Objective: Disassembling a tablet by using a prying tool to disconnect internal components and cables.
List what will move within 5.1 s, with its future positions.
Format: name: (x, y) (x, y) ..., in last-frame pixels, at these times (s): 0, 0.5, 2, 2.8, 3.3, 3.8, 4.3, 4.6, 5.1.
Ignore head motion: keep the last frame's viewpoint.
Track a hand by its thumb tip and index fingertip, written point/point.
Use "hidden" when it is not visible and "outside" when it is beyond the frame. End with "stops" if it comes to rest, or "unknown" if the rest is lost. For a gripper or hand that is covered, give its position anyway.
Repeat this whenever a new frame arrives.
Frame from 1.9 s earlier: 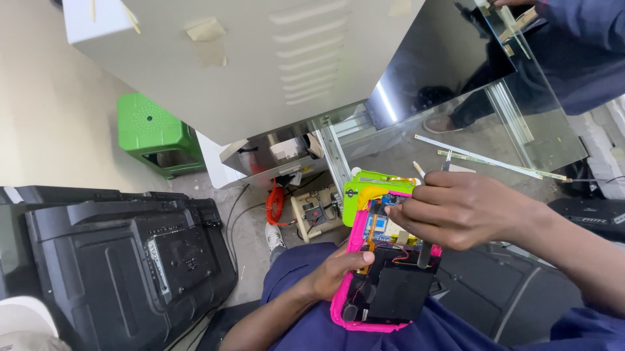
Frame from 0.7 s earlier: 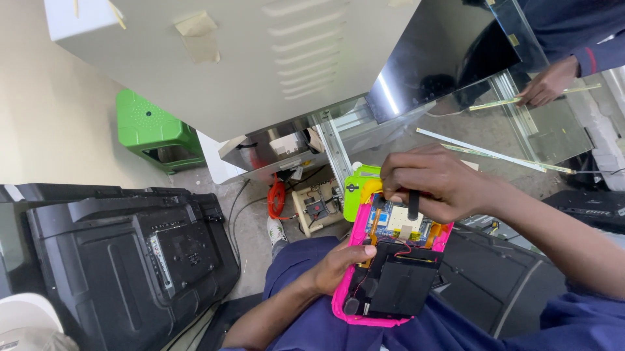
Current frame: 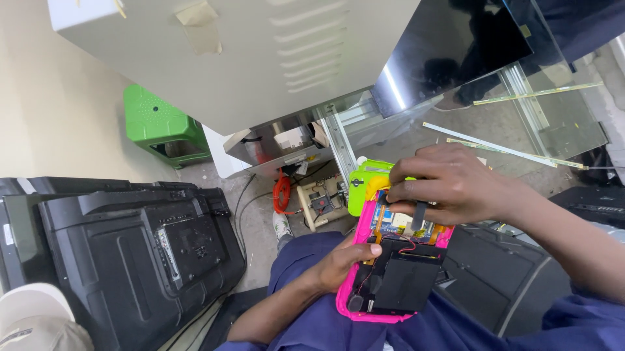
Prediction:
black tweezers: (420, 212) (419, 222) (403, 214) (397, 217) (398, 204) (399, 197) (399, 194) (397, 209) (394, 200)
left hand: (379, 249)/(399, 226) (372, 222)/(384, 216) (378, 211)/(374, 238) (379, 208)/(376, 237) (375, 212)/(375, 237) (374, 211)/(375, 236) stops
right hand: (393, 213)/(391, 199) (399, 208)/(395, 203) (384, 209)/(379, 208) (376, 206)/(384, 207) (375, 195)/(383, 202) (372, 194)/(380, 198) (374, 194)/(377, 197) (374, 210)/(375, 202) (372, 194)/(380, 200)

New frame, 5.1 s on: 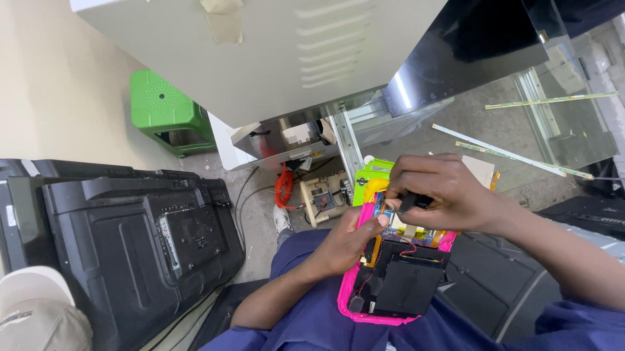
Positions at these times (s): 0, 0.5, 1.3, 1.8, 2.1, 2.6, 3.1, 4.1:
pink tablet with exposed circuit board: (396, 254) (396, 253) (397, 253) (396, 254) (395, 256) (395, 257) (396, 258) (334, 212)
black tweezers: (409, 202) (410, 193) (412, 187) (413, 186) (413, 186) (413, 186) (415, 187) (454, 201)
black battery tray: (401, 280) (402, 279) (402, 279) (401, 280) (401, 281) (400, 284) (401, 284) (349, 238)
left hand: (386, 207)/(383, 234) (386, 208)/(381, 235) (384, 209)/(383, 235) (383, 211)/(383, 236) (381, 212)/(383, 236) (384, 213)/(382, 238) (382, 217)/(383, 240) (306, 184)/(315, 169)
right hand: (387, 195)/(395, 202) (385, 193)/(391, 197) (384, 189)/(391, 191) (384, 189)/(390, 192) (385, 189)/(391, 192) (384, 190)/(389, 192) (386, 188)/(391, 190) (440, 195)/(437, 200)

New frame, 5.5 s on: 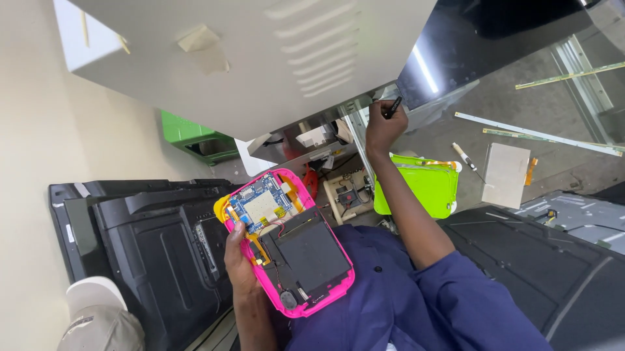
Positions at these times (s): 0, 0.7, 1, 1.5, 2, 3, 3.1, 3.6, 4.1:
pink tablet with exposed circuit board: (286, 241) (306, 234) (345, 242) (362, 260) (355, 269) (358, 267) stops
black tweezers: (393, 107) (393, 124) (435, 170) (367, 227) (360, 227) (362, 223) (361, 229) (362, 239) (368, 235)
black battery tray: (307, 256) (323, 253) (359, 263) (373, 285) (366, 293) (369, 290) stops
left hand: (240, 227)/(247, 210) (266, 217)/(273, 199) (319, 223)/(327, 205) (350, 234)/(357, 236) (350, 244)/(343, 254) (355, 243)/(339, 256) (356, 242)/(336, 258) (355, 244)/(337, 258) (359, 247)/(342, 258)
right hand: (377, 105)/(376, 108) (375, 122)/(374, 111) (404, 162)/(397, 158) (362, 219)/(357, 223) (341, 216)/(344, 216) (353, 212)/(340, 214) (363, 208)/(338, 215) (343, 211)/(339, 215) (347, 205)/(344, 213)

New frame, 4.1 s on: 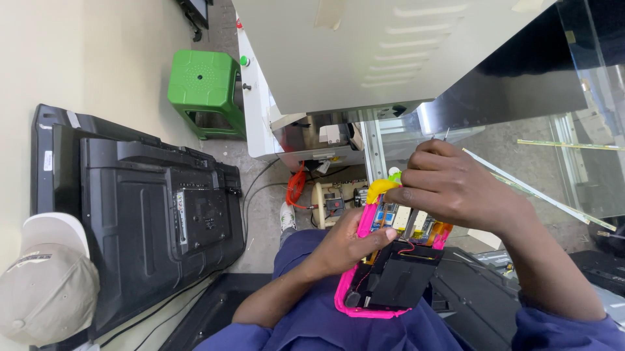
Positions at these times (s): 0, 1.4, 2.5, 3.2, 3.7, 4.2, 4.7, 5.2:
pink tablet with exposed circuit board: (392, 250) (389, 250) (390, 250) (392, 237) (394, 243) (392, 247) stops
black tweezers: (413, 218) (409, 201) (417, 224) (498, 170) (438, 200) (438, 190) (422, 194) (420, 195)
left hand: (395, 230)/(371, 239) (394, 227)/(376, 237) (385, 228)/(389, 230) (361, 190)/(397, 204) (367, 199)/(397, 216) (367, 203)/(404, 214) stops
right hand: (399, 186)/(393, 193) (398, 201)/(396, 202) (398, 193)/(394, 196) (544, 183)/(511, 166) (459, 205)/(438, 189) (443, 195)/(436, 187) (436, 192)/(431, 188) (442, 195)/(436, 191)

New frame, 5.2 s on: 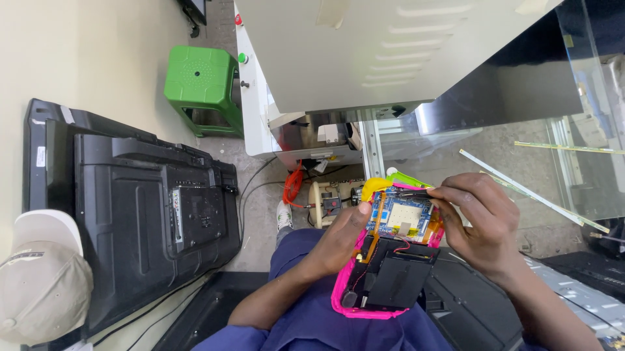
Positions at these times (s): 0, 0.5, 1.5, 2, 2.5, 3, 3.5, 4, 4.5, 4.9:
pink tablet with exposed circuit board: (389, 249) (388, 249) (387, 254) (387, 256) (387, 254) (387, 253) (391, 245) (372, 217) (370, 209) (371, 209)
black tweezers: (418, 194) (415, 195) (416, 199) (414, 200) (415, 199) (413, 197) (429, 191) (435, 240) (418, 256) (437, 252)
black battery tray: (393, 275) (393, 276) (394, 281) (394, 283) (394, 281) (395, 280) (395, 273) (380, 243) (382, 235) (385, 237)
left hand: (367, 203)/(404, 215) (367, 204)/(405, 216) (367, 208)/(402, 221) (370, 203)/(390, 245) (378, 205)/(394, 243) (374, 203)/(394, 237) (362, 201)/(394, 209) (329, 180)/(361, 180) (325, 173)/(353, 162) (328, 178)/(352, 164)
right hand: (440, 195)/(434, 191) (435, 193)/(431, 191) (434, 199)/(435, 197) (427, 195)/(427, 200) (430, 193)/(430, 200) (426, 194)/(428, 200) (451, 196)/(454, 188) (412, 235)/(414, 214) (406, 247)/(416, 216) (413, 239)/(417, 221)

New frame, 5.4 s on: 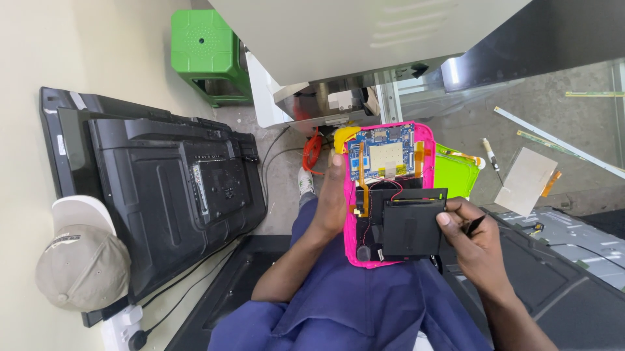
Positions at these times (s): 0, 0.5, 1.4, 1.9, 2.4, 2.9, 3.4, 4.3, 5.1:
pink tablet with exposed circuit board: (389, 193) (389, 192) (395, 185) (394, 186) (392, 187) (391, 187) (391, 186) (393, 181) (393, 180)
black tweezers: (474, 225) (484, 215) (490, 204) (499, 205) (506, 204) (492, 206) (487, 199) stops
black battery tray: (407, 224) (412, 223) (416, 213) (422, 209) (426, 208) (417, 212) (413, 213) (418, 209) (417, 207)
left hand: (337, 156)/(366, 139) (346, 154)/(375, 140) (347, 144)/(380, 131) (350, 149)/(377, 134) (347, 148)/(380, 138) (346, 150)/(377, 135) (351, 145)/(372, 125) (346, 144)/(378, 134) (344, 143)/(379, 132)
right hand: (441, 216)/(440, 218) (448, 208)/(440, 207) (452, 198)/(449, 196) (461, 197)/(459, 193) (466, 195)/(460, 191) (456, 198)/(457, 195) (452, 197)/(447, 195) (455, 196)/(454, 192) (455, 195)/(453, 193)

